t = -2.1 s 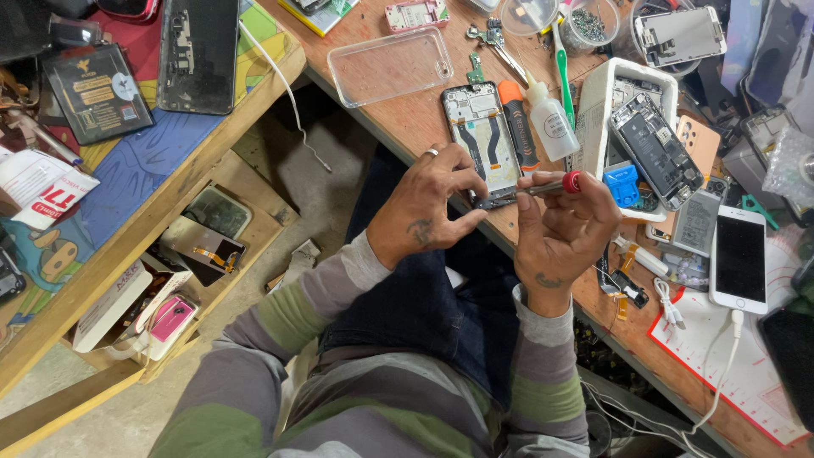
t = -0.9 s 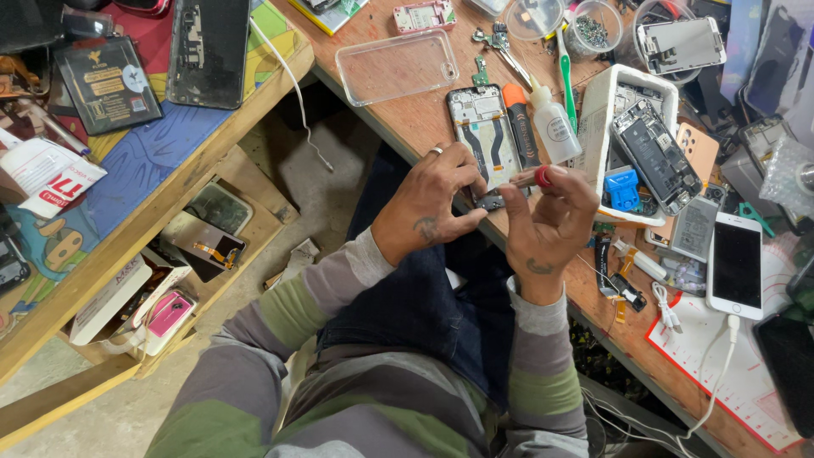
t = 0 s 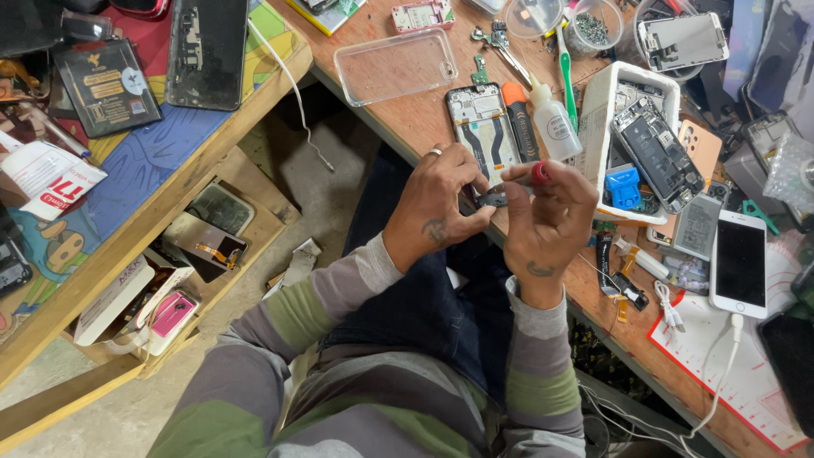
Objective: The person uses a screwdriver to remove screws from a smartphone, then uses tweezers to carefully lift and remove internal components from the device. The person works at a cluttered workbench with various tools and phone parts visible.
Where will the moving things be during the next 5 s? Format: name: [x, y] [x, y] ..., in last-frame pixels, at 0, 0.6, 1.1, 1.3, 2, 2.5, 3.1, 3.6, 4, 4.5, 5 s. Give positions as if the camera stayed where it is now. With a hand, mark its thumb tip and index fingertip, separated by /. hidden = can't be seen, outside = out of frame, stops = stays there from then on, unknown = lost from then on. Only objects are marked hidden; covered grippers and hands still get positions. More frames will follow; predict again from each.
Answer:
red-capped screwdriver: [524, 178] [529, 170] [631, 190] [621, 168] [597, 177] [604, 168] [637, 178] [629, 203] [651, 205] [569, 208] [559, 200]
small black speaker cover: [495, 198] [495, 197] [511, 190] [519, 172] [555, 154] [557, 159] [580, 159] [577, 179] [610, 167] [538, 170] [456, 149]
left hand: [491, 214]/[479, 191] [495, 213]/[480, 190] [492, 202]/[484, 184] [500, 186]/[492, 166] [542, 132]/[560, 131] [532, 122]/[549, 145] [538, 93]/[552, 120] [593, 31]/[577, 44] unknown
right hand: [508, 183]/[553, 161] [508, 184]/[552, 158] [614, 189]/[671, 170] [595, 179]/[608, 153] [572, 167]/[582, 156] [583, 165]/[592, 167] [609, 171]/[607, 175] [606, 191]/[607, 193] [627, 184]/[628, 192] [558, 191]/[565, 175] [546, 210]/[569, 178]

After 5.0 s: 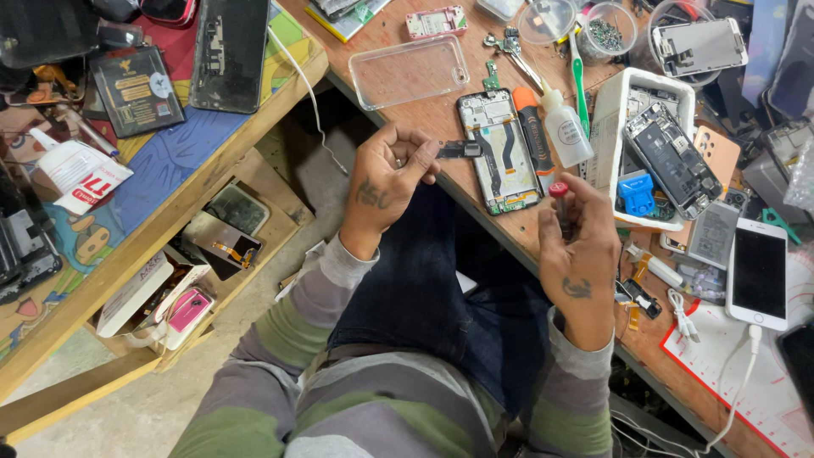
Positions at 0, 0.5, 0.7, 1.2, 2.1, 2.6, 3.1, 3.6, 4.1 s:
red-capped screwdriver: [560, 198] [546, 197] [545, 208] [545, 213] [569, 182] stops
small black speaker cover: [458, 149] [409, 208] [307, 230] hidden hidden hidden hidden hidden hidden
left hand: [435, 143]/[432, 145] [394, 226]/[390, 214] [306, 239]/[302, 227] [140, 198]/[133, 195] [470, 207]/[467, 199] [503, 201]/[489, 195] [490, 207]/[490, 198] [494, 195]/[489, 187] [495, 194]/[488, 187]
right hand: [546, 207]/[568, 176] [559, 219]/[547, 202] [545, 218]/[542, 206] [543, 220]/[544, 204] [506, 210]/[509, 195] [512, 210]/[515, 198] [512, 209]/[516, 198] [514, 207]/[515, 197] [504, 205]/[510, 198]

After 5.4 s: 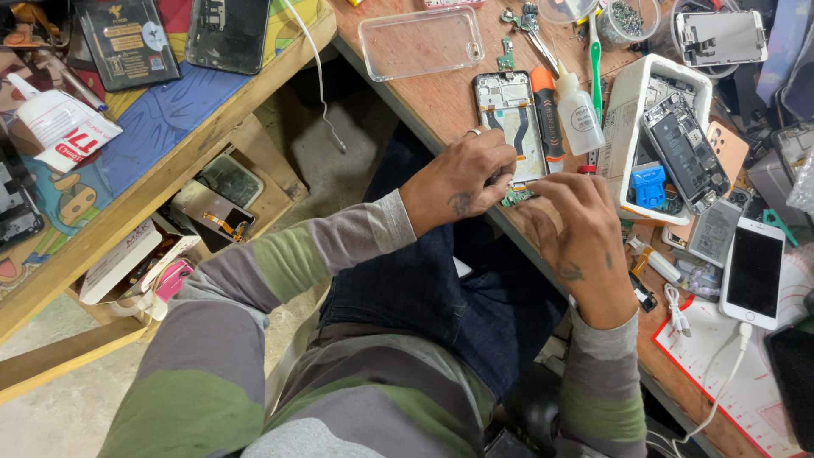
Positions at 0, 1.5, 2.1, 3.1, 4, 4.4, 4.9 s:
opened smartphone frame: [510, 132] [522, 134] [522, 131] [536, 137] [534, 141] [496, 147] [503, 148]
small green charging board: [516, 196] hidden [494, 14] stops
black flex cable with orange ends: [493, 122] [493, 122] [493, 122] [531, 124] [490, 136] [279, 253] [82, 291]
left hand: [506, 182]/[502, 174] [535, 2]/outside [522, 178]/[509, 169] [524, 92]/[508, 88] [467, 143]/[461, 138] [277, 251]/[273, 239] [70, 281]/[77, 290]
right hand: [535, 211]/[536, 185] [517, 200]/[537, 182] [509, 204]/[531, 181] [511, 203]/[524, 191] [513, 208]/[526, 197] [490, 208]/[516, 197] [505, 213]/[520, 201]

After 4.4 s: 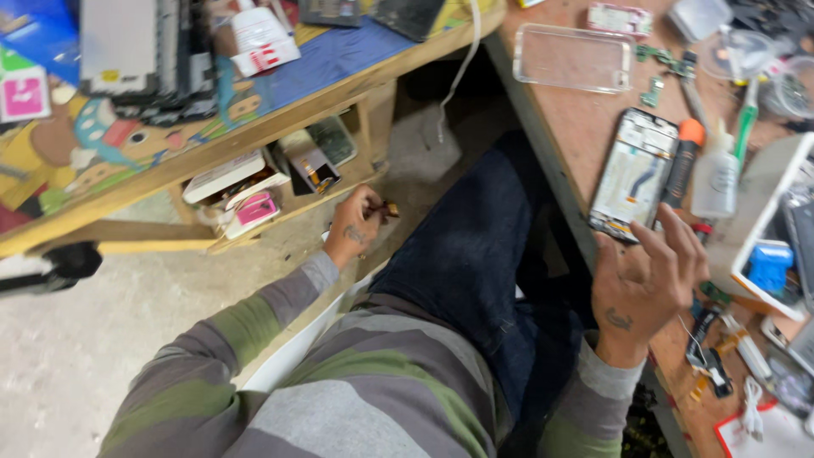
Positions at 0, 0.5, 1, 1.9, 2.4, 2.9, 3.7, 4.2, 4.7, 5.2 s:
opened smartphone frame: [633, 174] [641, 178] [636, 166] [679, 182] [656, 182] [677, 189] [680, 163] [698, 168] [713, 179] [720, 186]
black flex cable with orange ends: [384, 210] [226, 186] hidden hidden hidden hidden hidden hidden hidden hidden
left hand: [380, 210]/[381, 198] [223, 175]/[223, 184] [218, 183]/[214, 182] [643, 182]/[650, 197] [636, 146]/[686, 176] [660, 157]/[702, 172] [655, 133]/[704, 143] [682, 159]/[717, 135] [710, 193]/[728, 149] [674, 226]/[720, 148]
right hand: [601, 233]/[634, 229] [615, 243]/[636, 236] [640, 231]/[661, 224] [630, 249]/[664, 235] [637, 235]/[668, 219] [715, 192]/[728, 199] [647, 268]/[661, 261] [614, 243]/[681, 217] [627, 246]/[674, 217] [652, 249]/[675, 212]

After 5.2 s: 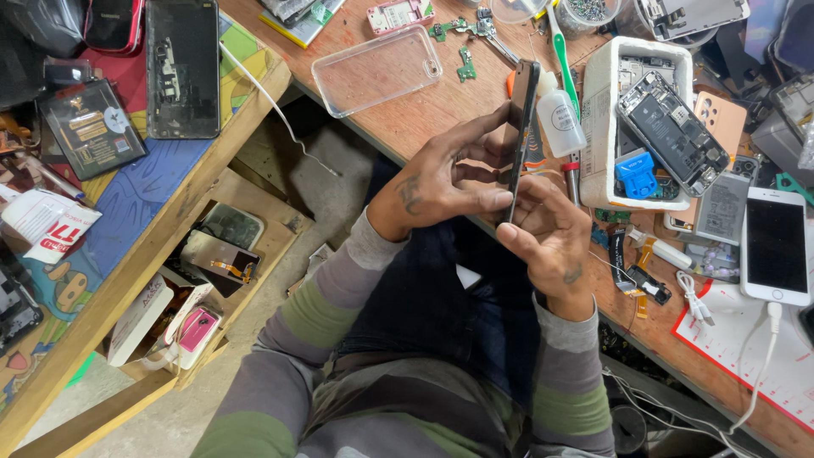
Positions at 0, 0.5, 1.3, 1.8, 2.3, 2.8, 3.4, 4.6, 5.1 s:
opened smartphone frame: [523, 142] [523, 139] [511, 135] [514, 137] [500, 137] [507, 144] [527, 143] [525, 151] [533, 153]
phone display panel: [518, 142] [517, 138] [506, 133] [507, 135] [487, 136] [500, 140] [500, 137] [398, 135] [394, 144]
left hand: [504, 201]/[509, 105] [503, 212]/[499, 102] [499, 201]/[504, 96] [496, 203]/[512, 90] [494, 205]/[503, 103] [497, 217]/[506, 100] [487, 213]/[503, 104] [343, 148]/[395, 131] [326, 155]/[390, 139]
right hand: [502, 225]/[507, 177] [509, 223]/[507, 171] [496, 223]/[518, 170] [490, 221]/[526, 174] [488, 226]/[535, 177] [498, 236]/[535, 176] [532, 231]/[551, 167] [604, 202]/[548, 175] [618, 193]/[549, 174]

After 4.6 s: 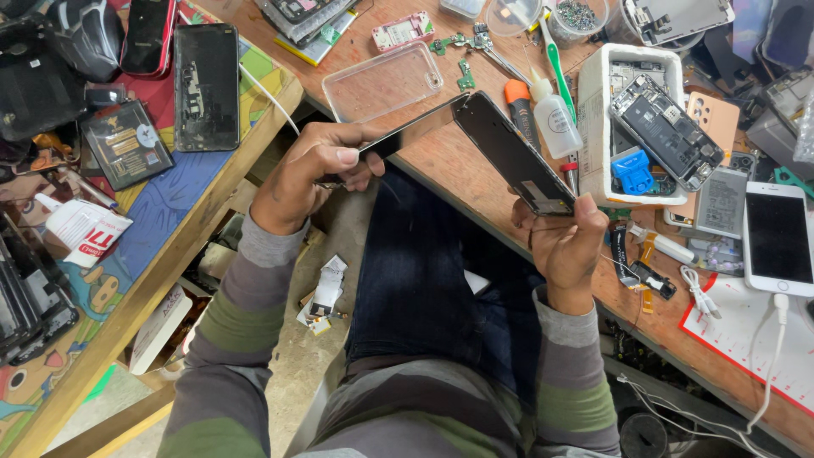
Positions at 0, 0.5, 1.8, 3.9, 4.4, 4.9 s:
opened smartphone frame: [514, 154] [520, 156] [498, 157] [489, 164] [454, 165] [449, 182]
phone display panel: [392, 141] [388, 151] [366, 173] hidden hidden hidden
metal tweezers: [506, 66] [506, 66] [506, 66] [506, 66] [506, 66] [452, 75]
left hand: [341, 154]/[390, 139] [325, 161]/[385, 146] [342, 201]/[376, 183] [249, 149]/[240, 107] [431, 193]/[413, 182] [439, 219]/[419, 207]
right hand: [590, 199]/[537, 176] [602, 190]/[537, 175] [514, 208]/[538, 167] [497, 225]/[517, 188] [478, 222]/[483, 191] [475, 91]/[477, 85]

